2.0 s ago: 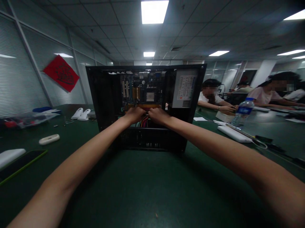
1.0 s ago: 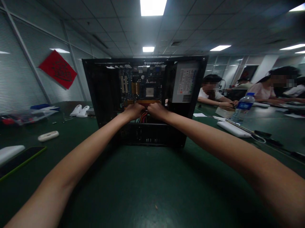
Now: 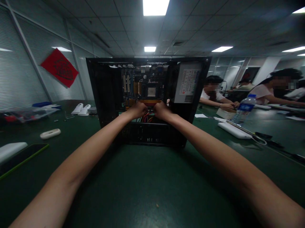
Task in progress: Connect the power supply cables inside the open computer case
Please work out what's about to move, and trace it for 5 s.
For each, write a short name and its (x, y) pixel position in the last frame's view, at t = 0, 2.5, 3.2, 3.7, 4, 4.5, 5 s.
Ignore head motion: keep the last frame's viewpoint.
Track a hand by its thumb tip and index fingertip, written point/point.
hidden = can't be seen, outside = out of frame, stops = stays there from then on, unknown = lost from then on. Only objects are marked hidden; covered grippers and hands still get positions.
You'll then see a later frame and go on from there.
multicolored power cable bundle with black connector: (147, 117) (158, 115) (158, 115) (150, 119) (146, 116) (147, 108) (148, 105)
left hand: (145, 111)/(146, 115) (150, 116)/(144, 122) (133, 112)/(135, 112) (132, 115)/(133, 114) (134, 117)/(134, 116) (137, 111)/(140, 108) (146, 118)/(152, 111)

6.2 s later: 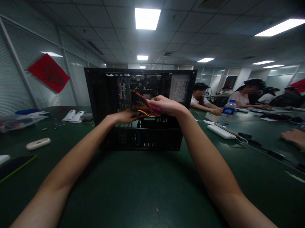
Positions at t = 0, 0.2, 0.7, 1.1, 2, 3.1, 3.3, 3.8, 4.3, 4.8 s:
multicolored power cable bundle with black connector: (146, 106) (146, 106) (146, 108) (142, 110) (147, 126) (148, 130) (149, 126) (150, 114) (148, 109) (147, 110)
right hand: (144, 101)/(147, 109) (144, 101)/(147, 109) (143, 103)/(144, 109) (140, 110)/(147, 117) (141, 102)/(143, 107) (143, 125)/(139, 125) (147, 118)/(142, 117) (150, 106)/(142, 100) (146, 99)/(143, 91) (144, 101)/(140, 95)

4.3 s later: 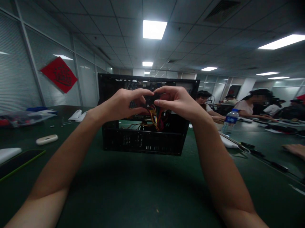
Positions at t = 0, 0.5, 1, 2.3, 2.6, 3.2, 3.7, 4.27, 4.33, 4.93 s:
multicolored power cable bundle with black connector: (154, 113) (153, 113) (152, 116) (152, 121) (153, 121) (154, 127) (151, 120) (147, 124) stops
left hand: (146, 111)/(154, 95) (146, 110)/(151, 95) (144, 116)/(149, 94) (145, 120)/(148, 106) (145, 119)/(148, 106) (143, 118)/(145, 111) (145, 113)/(146, 111) (145, 119)/(147, 120) stops
right hand: (154, 104)/(150, 97) (152, 105)/(148, 99) (149, 110)/(144, 105) (147, 114)/(141, 105) (147, 111)/(141, 106) (147, 116)/(141, 114) (150, 113)/(148, 112) (153, 118)/(151, 119) (152, 117)/(151, 118) (151, 120)/(150, 119)

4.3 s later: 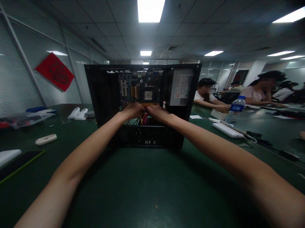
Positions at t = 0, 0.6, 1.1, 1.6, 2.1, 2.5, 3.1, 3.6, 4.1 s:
left hand: (143, 113)/(145, 115) (143, 115)/(144, 116) (143, 114)/(144, 114) (143, 114)/(143, 115) (143, 115)/(144, 115) (145, 114)/(144, 116) (147, 116)/(148, 115) stops

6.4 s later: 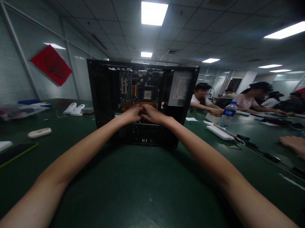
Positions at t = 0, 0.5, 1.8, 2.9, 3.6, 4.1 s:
multicolored power cable bundle with black connector: (142, 117) (143, 117) (142, 116) (137, 112) (148, 114) (147, 111)
left hand: (140, 116)/(143, 115) (141, 117)/(143, 115) (131, 122)/(134, 119) (130, 108)/(130, 107) (129, 113)/(139, 99) (138, 112)/(147, 96)
right hand: (141, 116)/(139, 110) (141, 115)/(139, 110) (147, 126)/(144, 123) (141, 110)/(136, 109) (146, 104)/(154, 108) (145, 109)/(151, 111)

